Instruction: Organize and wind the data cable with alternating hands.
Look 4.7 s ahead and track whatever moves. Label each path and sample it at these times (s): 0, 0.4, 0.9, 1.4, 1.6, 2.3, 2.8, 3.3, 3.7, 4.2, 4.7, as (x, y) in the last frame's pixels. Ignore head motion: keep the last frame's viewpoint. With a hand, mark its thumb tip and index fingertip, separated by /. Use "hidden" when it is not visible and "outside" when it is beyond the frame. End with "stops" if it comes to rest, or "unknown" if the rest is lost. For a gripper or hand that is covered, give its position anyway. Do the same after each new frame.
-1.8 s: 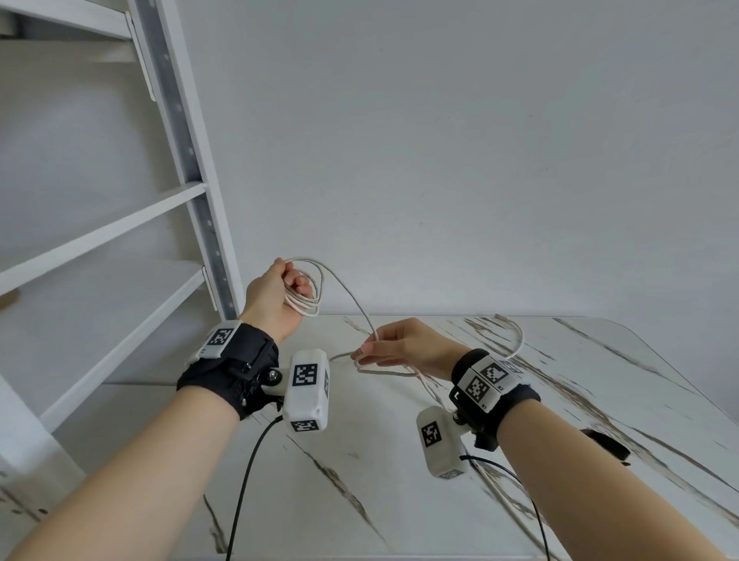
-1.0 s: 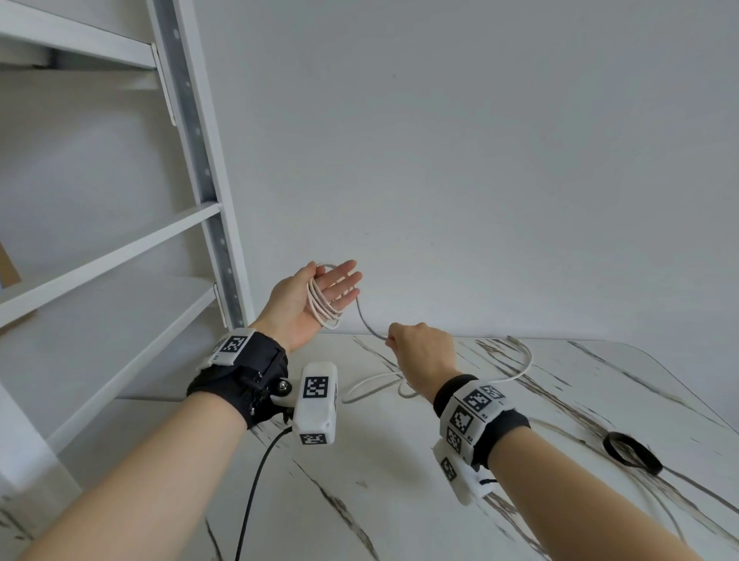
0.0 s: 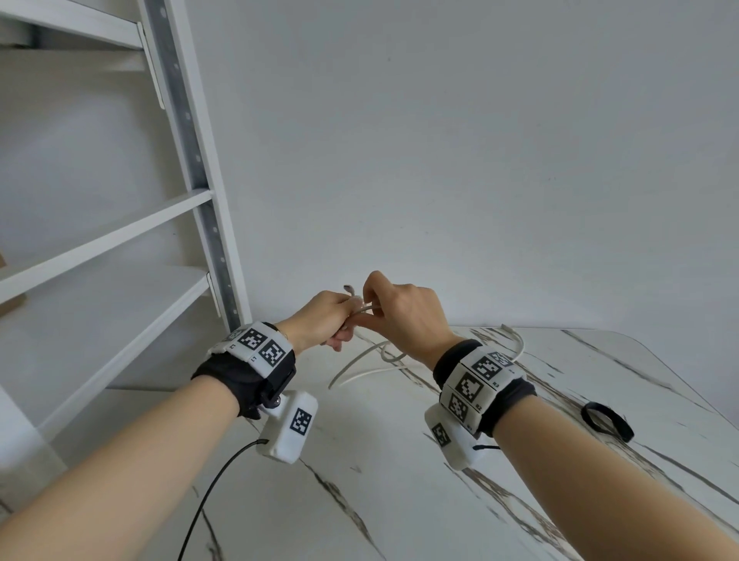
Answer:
white data cable: (363, 315) (362, 327) (331, 302) (337, 325) (343, 327) (332, 299) (333, 301) (357, 325) (362, 331) (356, 332) (355, 349)
left hand: (361, 299)/(356, 323) (367, 296)/(352, 322) (320, 257)/(312, 284) (338, 299)/(343, 317) (346, 306)/(346, 328) (319, 257)/(322, 269) (338, 269)/(344, 280) (359, 288)/(345, 312) (361, 314)/(344, 329) (351, 291)/(336, 321) (350, 316)/(358, 338)
right hand: (347, 314)/(371, 296) (379, 299)/(392, 295) (406, 330)/(418, 332) (370, 306)/(371, 312) (378, 292)/(373, 304) (387, 333)/(368, 321) (388, 344)/(364, 334) (372, 331)/(346, 313) (371, 319)/(370, 330) (366, 315)/(367, 321) (363, 329)/(352, 331)

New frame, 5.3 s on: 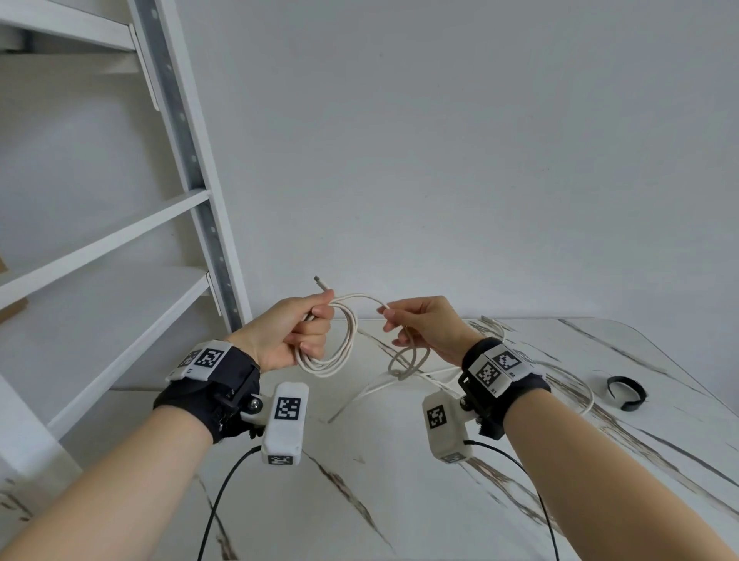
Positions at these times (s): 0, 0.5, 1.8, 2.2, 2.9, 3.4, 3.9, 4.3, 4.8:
white data cable: (335, 337) (330, 291) (319, 294) (333, 313) (333, 318) (339, 322) (332, 323) (331, 309) (329, 322)
left hand: (334, 289)/(313, 310) (306, 247)/(308, 269) (301, 254)/(305, 269) (333, 276)/(341, 296) (331, 276)/(337, 296) (355, 292)/(354, 319) (323, 285)/(326, 296) (327, 271)/(329, 289) (331, 285)/(330, 305)
right hand: (384, 314)/(378, 315) (371, 334)/(370, 316) (382, 320)/(376, 324) (381, 356)/(364, 350) (367, 336)/(367, 340) (344, 353)/(377, 310) (356, 318)/(394, 350) (360, 322)/(360, 303) (371, 330)/(367, 317)

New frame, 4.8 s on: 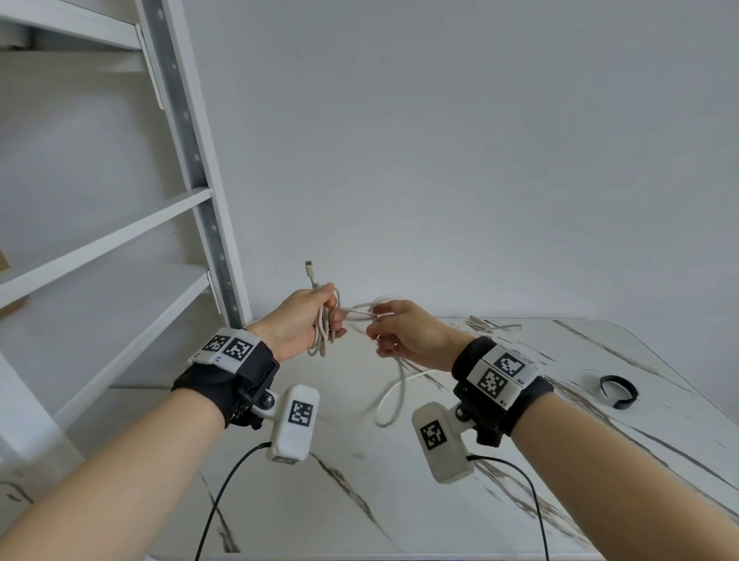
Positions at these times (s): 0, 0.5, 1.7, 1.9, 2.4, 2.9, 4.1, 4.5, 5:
white data cable: (330, 320) (299, 320) (280, 329) (266, 329) (314, 352) (289, 345) (324, 325) (331, 319) (359, 344)
left hand: (332, 283)/(331, 304) (303, 283)/(301, 302) (278, 288)/(279, 301) (261, 288)/(263, 300) (318, 310)/(322, 326) (287, 303)/(291, 318) (312, 281)/(327, 299) (318, 278)/(334, 295) (370, 293)/(378, 321)
right hand: (372, 328)/(368, 315) (499, 280)/(488, 286) (476, 305)/(466, 307) (529, 315)/(529, 321) (481, 356)/(458, 347) (462, 322)/(458, 335) (364, 340)/(349, 334) (363, 333)/(359, 332) (352, 326)/(363, 317)

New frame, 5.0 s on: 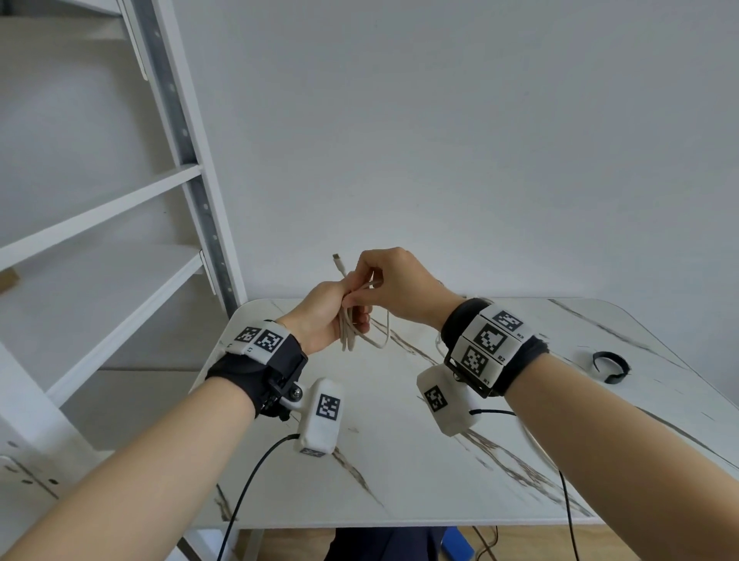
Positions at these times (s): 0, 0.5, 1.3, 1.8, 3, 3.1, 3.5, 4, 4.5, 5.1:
white data cable: (353, 320) (356, 315) (353, 327) (328, 297) (337, 310) (341, 315) (348, 323) (345, 335) (313, 294) (305, 293)
left hand: (364, 270)/(372, 298) (353, 267)/(359, 294) (361, 288)/(361, 306) (334, 254)/(341, 256) (357, 284)/(365, 302) (357, 288)/(363, 304) (359, 279)/(359, 308) (368, 309)/(372, 321) (315, 258)/(329, 256) (307, 253)/(319, 253)
right hand: (346, 303)/(357, 293) (364, 285)/(369, 284) (376, 291)/(368, 287) (368, 327)/(350, 319) (364, 315)/(363, 303) (361, 310)/(365, 300) (362, 303)/(365, 299) (376, 309)/(378, 318) (426, 327)/(420, 328) (431, 338)/(422, 338)

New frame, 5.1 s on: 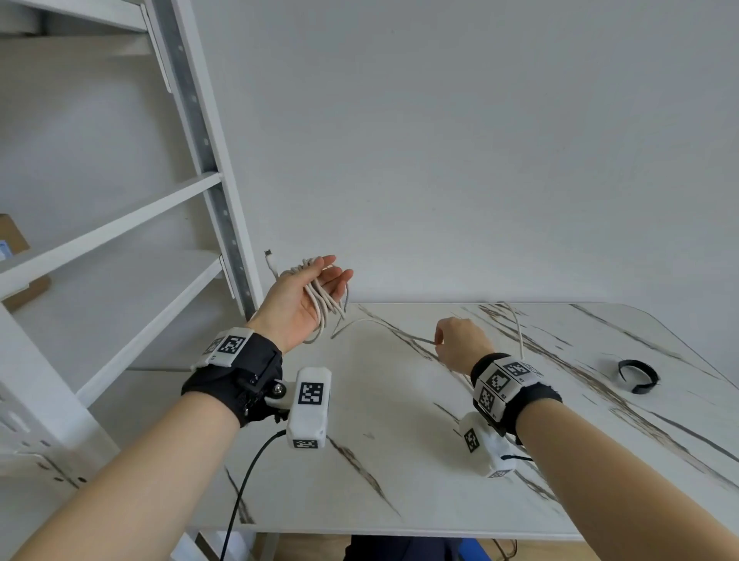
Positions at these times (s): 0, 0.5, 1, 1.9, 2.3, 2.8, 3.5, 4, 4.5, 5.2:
white data cable: (321, 297) (330, 291) (308, 268) (309, 267) (292, 262) (319, 291) (351, 322) (343, 300) (305, 276) (336, 323)
left hand: (323, 258)/(335, 258) (340, 250)/(354, 251) (307, 227)/(319, 225) (307, 219)/(321, 220) (289, 219)/(299, 215) (338, 266)/(348, 266) (363, 285)/(356, 303) (338, 272)/(362, 268) (312, 242)/(309, 243) (342, 279)/(360, 317)
right hand: (447, 343)/(438, 343) (349, 291)/(371, 277) (372, 317)/(370, 324) (330, 301)/(324, 307) (366, 332)/(347, 325) (337, 310)/(333, 313) (360, 284)/(359, 284) (366, 307)/(371, 329) (376, 330)/(368, 341) (353, 301)/(351, 299)

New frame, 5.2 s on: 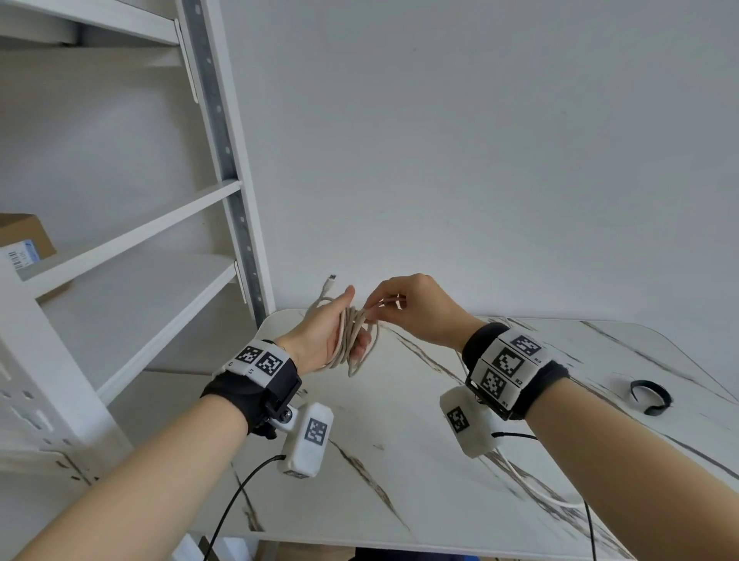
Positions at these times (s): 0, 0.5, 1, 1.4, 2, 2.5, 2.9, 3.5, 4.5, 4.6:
white data cable: (350, 333) (372, 334) (359, 295) (327, 287) (359, 342) (369, 323) (357, 293) (336, 309) (379, 333) (378, 325)
left hand: (357, 289)/(374, 327) (371, 303)/(364, 315) (349, 254)/(352, 266) (330, 256)/(341, 267) (361, 281)/(367, 331) (363, 279)/(358, 298) (337, 248)/(340, 269) (356, 293)/(358, 298) (380, 295)/(363, 312) (376, 284)/(355, 304)
right hand: (368, 311)/(365, 310) (391, 297)/(380, 292) (395, 327)/(374, 331) (380, 341)/(375, 342) (362, 320)/(379, 304) (394, 296)/(383, 305) (395, 323)/(382, 328) (376, 332)/(377, 342) (393, 286)/(387, 284) (397, 284)/(388, 289)

